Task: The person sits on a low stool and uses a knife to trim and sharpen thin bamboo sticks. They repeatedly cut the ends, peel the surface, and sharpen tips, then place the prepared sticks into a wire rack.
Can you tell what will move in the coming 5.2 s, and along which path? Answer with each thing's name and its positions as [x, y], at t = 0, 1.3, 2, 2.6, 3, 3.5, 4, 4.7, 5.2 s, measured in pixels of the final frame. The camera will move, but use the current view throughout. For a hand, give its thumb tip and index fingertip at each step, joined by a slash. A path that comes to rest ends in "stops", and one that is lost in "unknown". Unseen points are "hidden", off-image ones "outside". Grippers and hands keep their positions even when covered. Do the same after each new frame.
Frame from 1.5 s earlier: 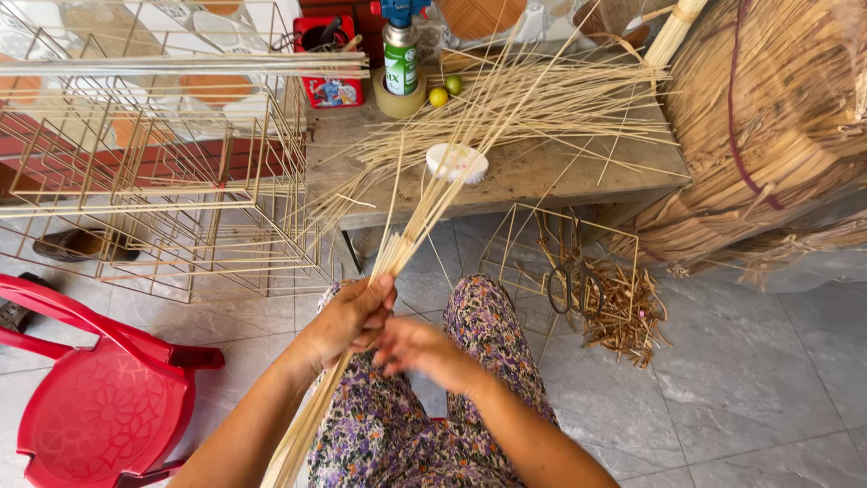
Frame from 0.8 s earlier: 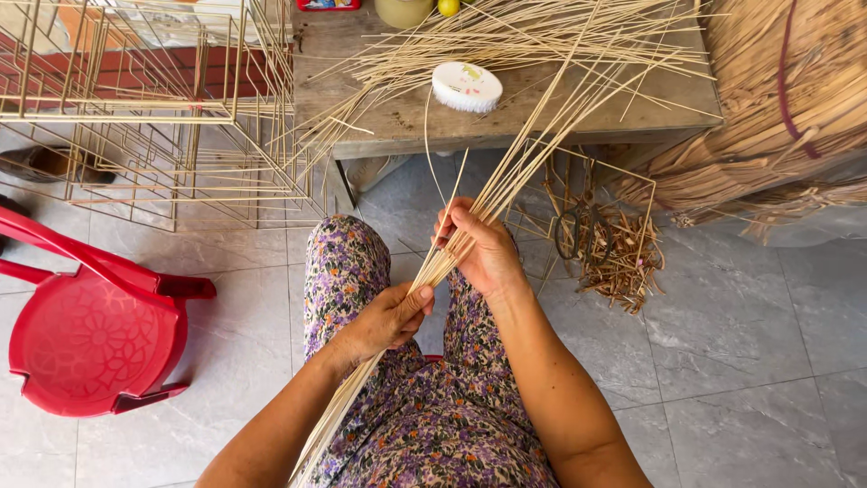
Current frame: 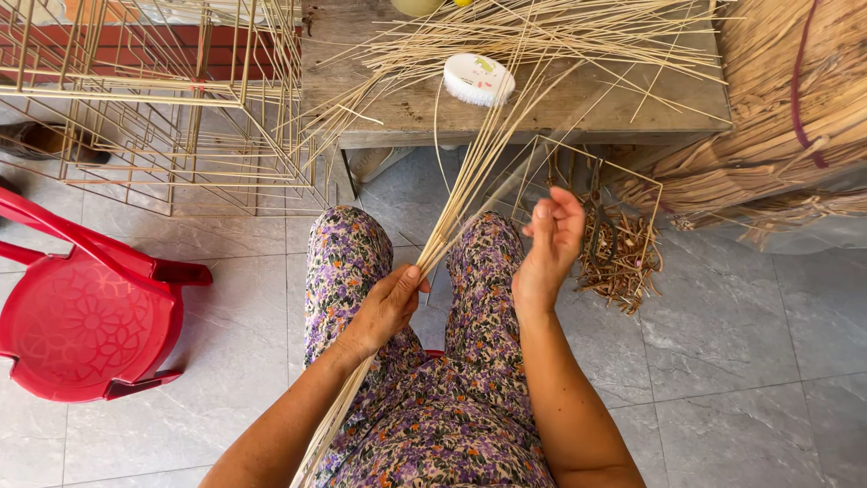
bundle of thin bamboo sticks: [423, 266] [417, 266] [389, 260] [384, 263] [392, 265] [387, 270] [324, 260] [299, 239] [321, 246]
large dark metal scissors: [591, 210] [598, 225] [612, 222] [535, 261] [493, 201] [564, 186] outside [739, 92] [731, 97]
single long bamboo stick: hidden hidden hidden hidden hidden [489, 214] [675, 133] [591, 66] hidden
left hand: [413, 268]/[425, 294] [413, 278]/[420, 293] [388, 275]/[398, 287] [383, 279]/[391, 291] [390, 288]/[391, 287] [385, 292]/[395, 300] [321, 285]/[341, 292] [303, 283]/[321, 288] [325, 291]/[337, 297]
right hand: [539, 204]/[549, 188] [586, 245]/[606, 226] [610, 245]/[627, 223] [507, 278]/[522, 246] [460, 220]/[485, 187] [519, 196]/[546, 173] outside [713, 83]/[738, 88] [701, 83]/[727, 87]

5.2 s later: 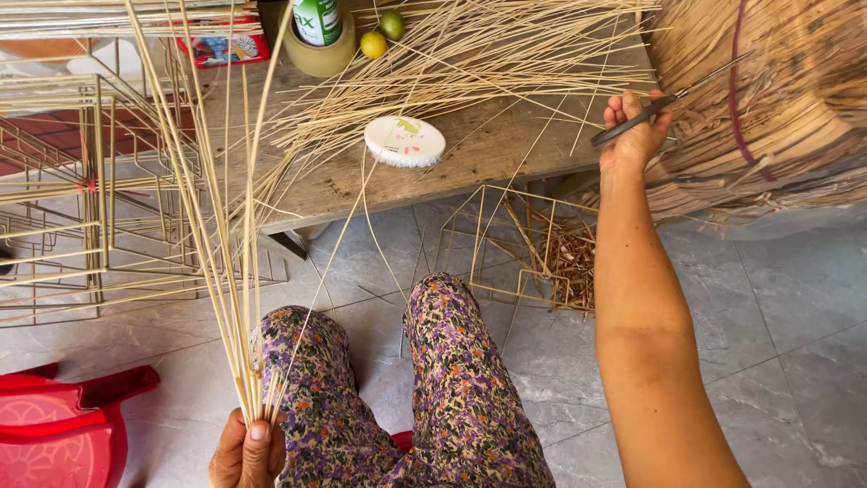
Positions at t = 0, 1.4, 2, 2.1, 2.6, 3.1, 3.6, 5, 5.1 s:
bundle of thin bamboo sticks: [248, 366] outside outside outside outside outside outside [343, 463] [350, 461]
large dark metal scissors: [661, 104] hidden [531, 175] [531, 177] [559, 192] [571, 209] [568, 336] [455, 443] [450, 445]
left hand: [261, 423]/[279, 418] [109, 354]/[226, 314] outside outside outside outside outside outside outside

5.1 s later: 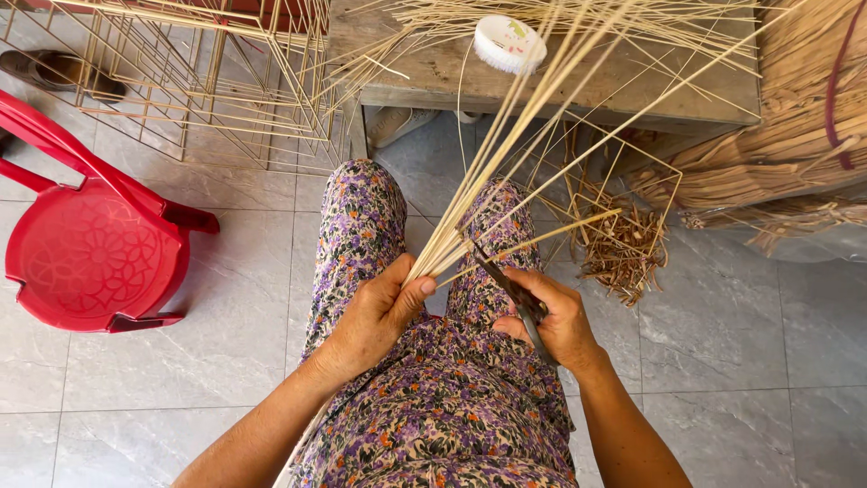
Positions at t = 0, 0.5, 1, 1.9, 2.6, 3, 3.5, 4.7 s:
bundle of thin bamboo sticks: [436, 255] [443, 269] [439, 277] [445, 280] [442, 282] [433, 275] [422, 273] [435, 279]
large dark metal scissors: [512, 293] [514, 303] [509, 311] [513, 318] [510, 317] [550, 317] [547, 325] [561, 328]
left hand: [430, 282]/[418, 296] [437, 298]/[430, 306] [433, 305]/[425, 314] [436, 310]/[433, 318] [437, 311]/[433, 319] [427, 305]/[439, 312] [425, 296]/[436, 299] [426, 303]/[435, 308]
right hand: [494, 329]/[506, 272] [495, 339]/[504, 285] [496, 347]/[508, 294] [497, 352]/[507, 299] [496, 346]/[505, 297] [521, 340]/[521, 297] [517, 349]/[518, 306] [529, 348]/[528, 296]

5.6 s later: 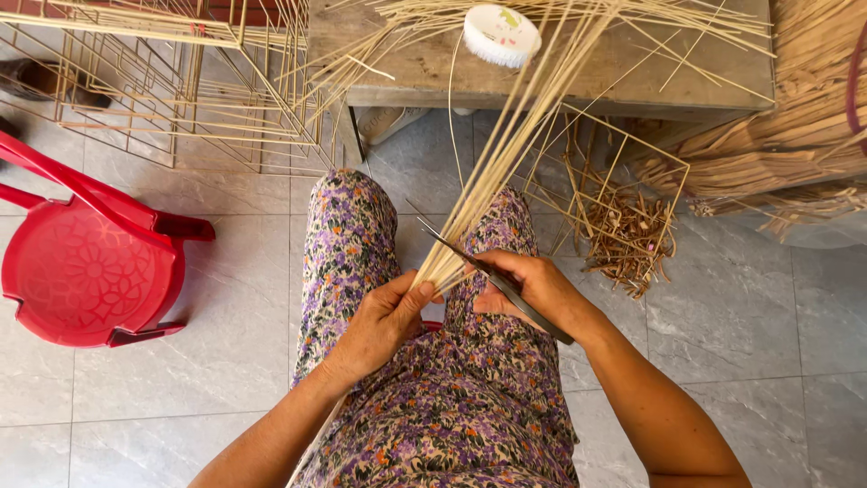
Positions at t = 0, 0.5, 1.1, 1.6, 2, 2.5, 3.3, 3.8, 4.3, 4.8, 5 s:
bundle of thin bamboo sticks: [440, 263] [462, 200] [525, 233] [536, 232] [537, 228] [533, 228] [530, 232] [527, 233] stops
large dark metal scissors: [488, 274] [510, 221] [566, 263] [577, 255] [577, 251] [575, 253] [570, 255] stops
left hand: [428, 284]/[442, 298] [448, 213]/[457, 236] [523, 233]/[520, 256] [540, 229]/[536, 250] [537, 226]/[533, 248] [535, 225]/[536, 249] [532, 231]/[532, 239] [530, 232]/[534, 242] [531, 227]/[531, 248] [526, 231]/[526, 251] [525, 232]/[527, 249]
right hand: [477, 309]/[473, 267] [489, 239]/[486, 205] [547, 261]/[543, 258] [561, 252]/[553, 254] [563, 249]/[554, 246] [556, 255]/[555, 256] [552, 259]/[556, 258] [550, 256]/[555, 251] [550, 260]/[554, 254] [547, 262]/[551, 257] [544, 256]/[550, 254]

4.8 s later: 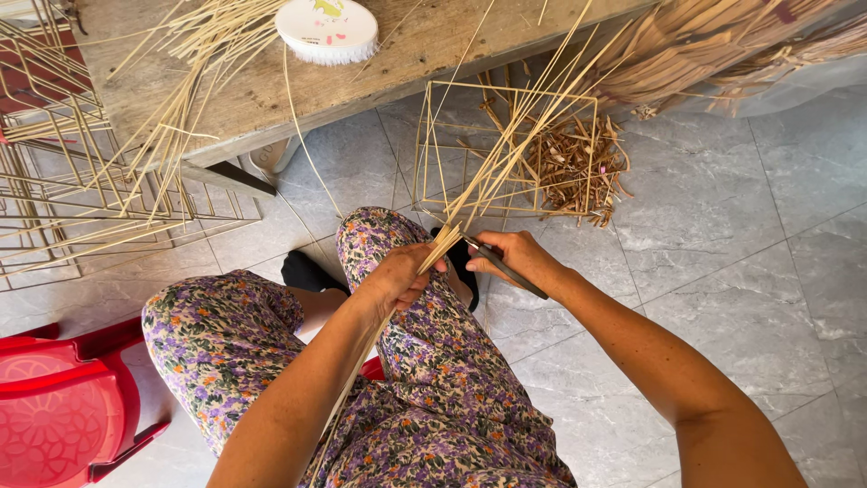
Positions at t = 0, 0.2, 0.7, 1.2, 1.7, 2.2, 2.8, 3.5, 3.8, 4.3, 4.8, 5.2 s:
bundle of thin bamboo sticks: [433, 255] [433, 254] [428, 252] [430, 255] [430, 253] [440, 254] [433, 258] [435, 256] [434, 255] [382, 318] [380, 319] [304, 371]
large dark metal scissors: [488, 255] [484, 251] [486, 249] [483, 248] [483, 251] [487, 248] [486, 250] [484, 245] [487, 249] [490, 247] [515, 255] [551, 210]
left hand: [432, 244]/[439, 268] [431, 246]/[438, 265] [428, 245]/[439, 265] [426, 247]/[438, 268] [427, 248]/[438, 268] [435, 246]/[447, 268] [436, 245]/[450, 240] [436, 247]/[452, 240] [433, 248]/[450, 243] [438, 249]/[454, 239] [430, 241]/[449, 251] [335, 280]/[352, 286]
right hand: [467, 267]/[473, 254] [461, 262]/[470, 252] [469, 265]/[476, 252] [469, 264]/[475, 250] [466, 262]/[474, 252] [469, 262]/[477, 249] [469, 265]/[473, 250] [470, 264]/[476, 246] [473, 264]/[478, 253] [478, 258]/[480, 246] [497, 278]/[499, 256] [532, 225]/[522, 207]

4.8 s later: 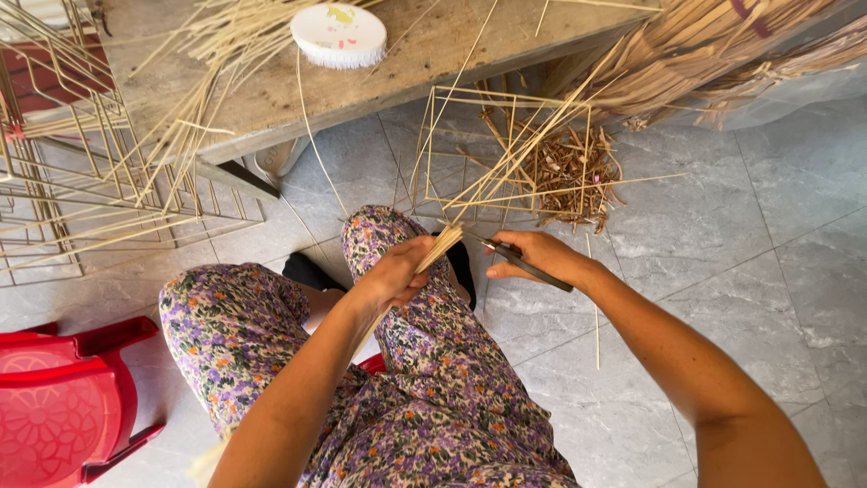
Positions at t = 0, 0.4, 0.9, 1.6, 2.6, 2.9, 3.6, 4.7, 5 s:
bundle of thin bamboo sticks: [379, 314] [306, 360] [278, 363] [197, 274] [219, 166] [241, 141] outside hidden hidden
large dark metal scissors: [509, 255] [543, 210] [471, 40] [467, 30] stops
left hand: [428, 239]/[446, 251] [338, 273]/[354, 280] [298, 310]/[319, 300] [104, 163]/[166, 199] [351, 281]/[367, 274] [363, 303]/[367, 285] outside unknown
right hand: [492, 276]/[494, 256] [524, 224]/[515, 208] [468, 71]/[488, 31] [283, 435]/[243, 349] [363, 316]/[361, 277] [382, 300]/[374, 287] [369, 321]/[357, 313] [477, 250]/[466, 243] [540, 221]/[533, 213]

